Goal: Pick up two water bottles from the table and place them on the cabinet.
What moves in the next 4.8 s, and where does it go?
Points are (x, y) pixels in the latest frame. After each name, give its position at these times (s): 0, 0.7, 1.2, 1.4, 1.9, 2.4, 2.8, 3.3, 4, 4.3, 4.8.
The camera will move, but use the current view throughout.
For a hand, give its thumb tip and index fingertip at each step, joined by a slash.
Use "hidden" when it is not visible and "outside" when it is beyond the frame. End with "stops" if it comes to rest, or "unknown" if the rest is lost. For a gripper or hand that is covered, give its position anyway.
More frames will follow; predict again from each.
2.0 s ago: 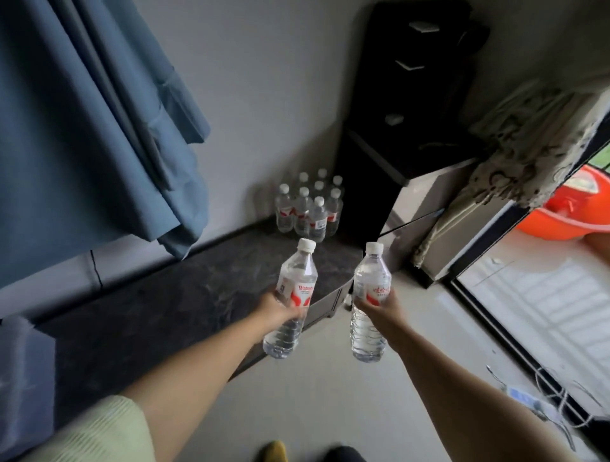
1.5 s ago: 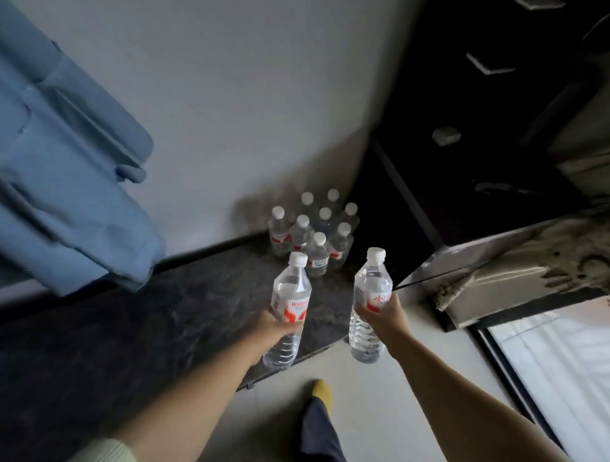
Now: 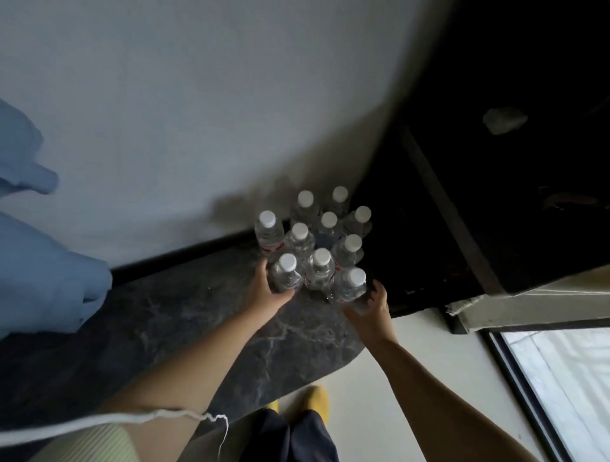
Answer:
left hand: (296, 291)/(267, 257) (265, 209)/(251, 175) (227, 347)/(197, 298) outside/(45, 434) unknown
right hand: (339, 308)/(374, 282) (369, 227)/(380, 201) (315, 289)/(304, 255) (222, 372)/(203, 313) outside unknown

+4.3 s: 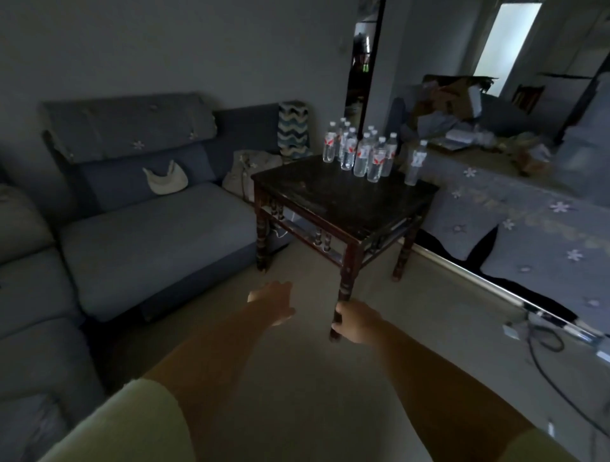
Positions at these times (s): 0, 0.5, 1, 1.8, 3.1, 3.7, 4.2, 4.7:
clear water bottle with red label: (377, 160) (377, 160) (377, 160) (377, 160) (383, 160) (377, 178) (401, 184) (427, 215)
clear water bottle with red label: (416, 163) (416, 163) (416, 163) (416, 163) (415, 165) (407, 184) (419, 196) (418, 238)
left hand: (295, 308)/(289, 282) (301, 252)/(298, 234) (286, 199)/(288, 193) (343, 173)/(341, 169) (385, 167)/(381, 163) (379, 182)/(378, 182) (401, 193)/(405, 190) (422, 222)/(433, 225)
right hand: (333, 321)/(341, 313) (322, 263)/(329, 256) (306, 210)/(314, 210) (364, 181)/(371, 182) (406, 169)/(419, 172) (399, 188)/(408, 191) (412, 201)/(419, 202) (414, 240)/(423, 246)

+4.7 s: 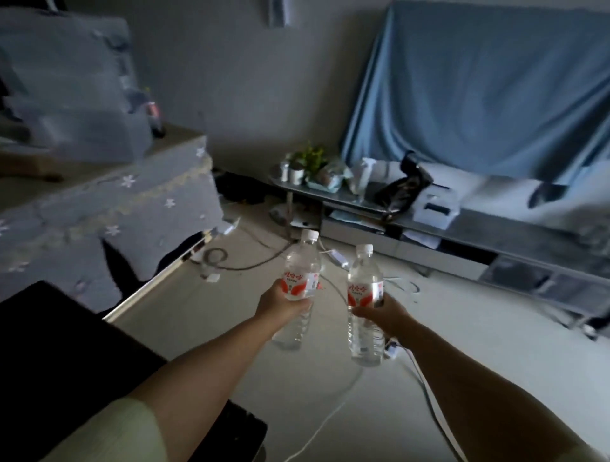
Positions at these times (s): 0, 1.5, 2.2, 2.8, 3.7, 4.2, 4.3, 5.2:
clear water bottle with red label: (297, 290) (575, 265) outside (606, 221) (606, 226) (598, 236) (595, 238) (594, 242)
clear water bottle with red label: (365, 305) outside outside outside outside outside outside outside
left hand: (313, 298)/(298, 287) (592, 273)/(576, 267) outside outside/(609, 223) outside/(605, 224) (607, 237)/(598, 230) (607, 239)/(596, 233) outside
right hand: (351, 312)/(357, 303) outside outside outside outside outside outside outside

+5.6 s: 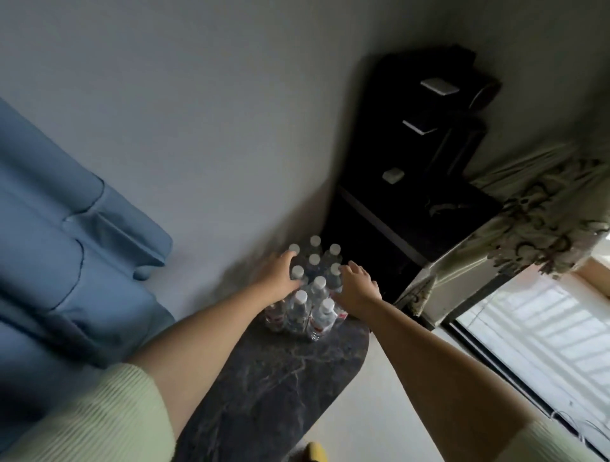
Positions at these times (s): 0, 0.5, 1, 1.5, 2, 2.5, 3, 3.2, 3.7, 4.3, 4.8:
left hand: (302, 280)/(293, 252) (295, 272)/(277, 248) (274, 349)/(243, 326) outside unknown
right hand: (333, 292)/(340, 264) (324, 278)/(322, 254) (308, 327)/(294, 293) outside unknown

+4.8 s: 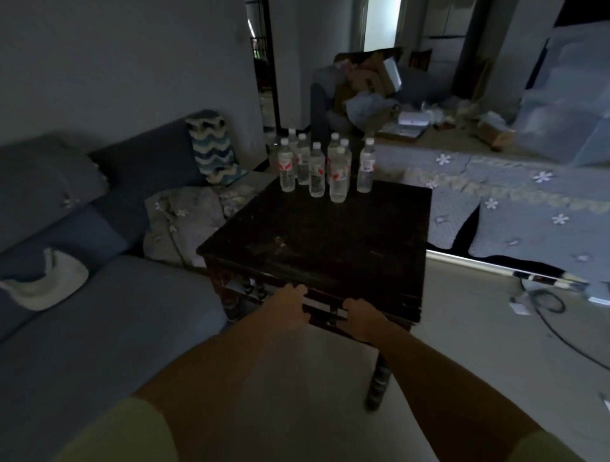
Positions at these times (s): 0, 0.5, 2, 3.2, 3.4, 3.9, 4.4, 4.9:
clear water bottle with red label: (317, 171) (317, 171) (316, 173) (385, 231) (427, 246) (526, 350) outside hidden
clear water bottle with red label: (339, 175) (339, 175) (339, 177) (429, 249) (473, 275) (576, 447) outside hidden
left hand: (307, 312)/(303, 295) (311, 254)/(308, 242) (323, 179)/(314, 172) (390, 241)/(394, 230) (427, 255)/(434, 248) (522, 363)/(539, 359) outside unknown
right hand: (336, 322)/(344, 309) (328, 253)/(336, 245) (330, 181)/(345, 177) (416, 246)/(439, 255) (457, 267)/(485, 280) (552, 411)/outside outside unknown

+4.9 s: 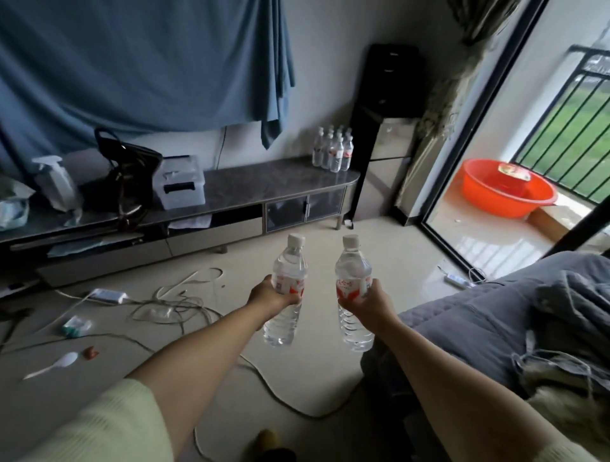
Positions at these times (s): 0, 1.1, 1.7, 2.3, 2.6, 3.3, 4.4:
clear water bottle with red label: (285, 291) (308, 168) (315, 152) (297, 145) (302, 148) (310, 146) (313, 134)
clear water bottle with red label: (354, 293) (353, 169) (350, 150) (325, 140) (324, 141) (322, 151) (321, 151)
left hand: (302, 298)/(289, 284) (318, 171)/(313, 168) (324, 152)/(318, 150) (303, 144)/(295, 144) (309, 146)/(301, 148) (315, 147)/(311, 142) (320, 128)/(315, 125)
right hand: (337, 296)/(358, 289) (344, 174)/(352, 170) (341, 154)/(350, 154) (318, 143)/(328, 144) (317, 141)/(326, 146) (317, 154)/(325, 153) (324, 137)/(335, 138)

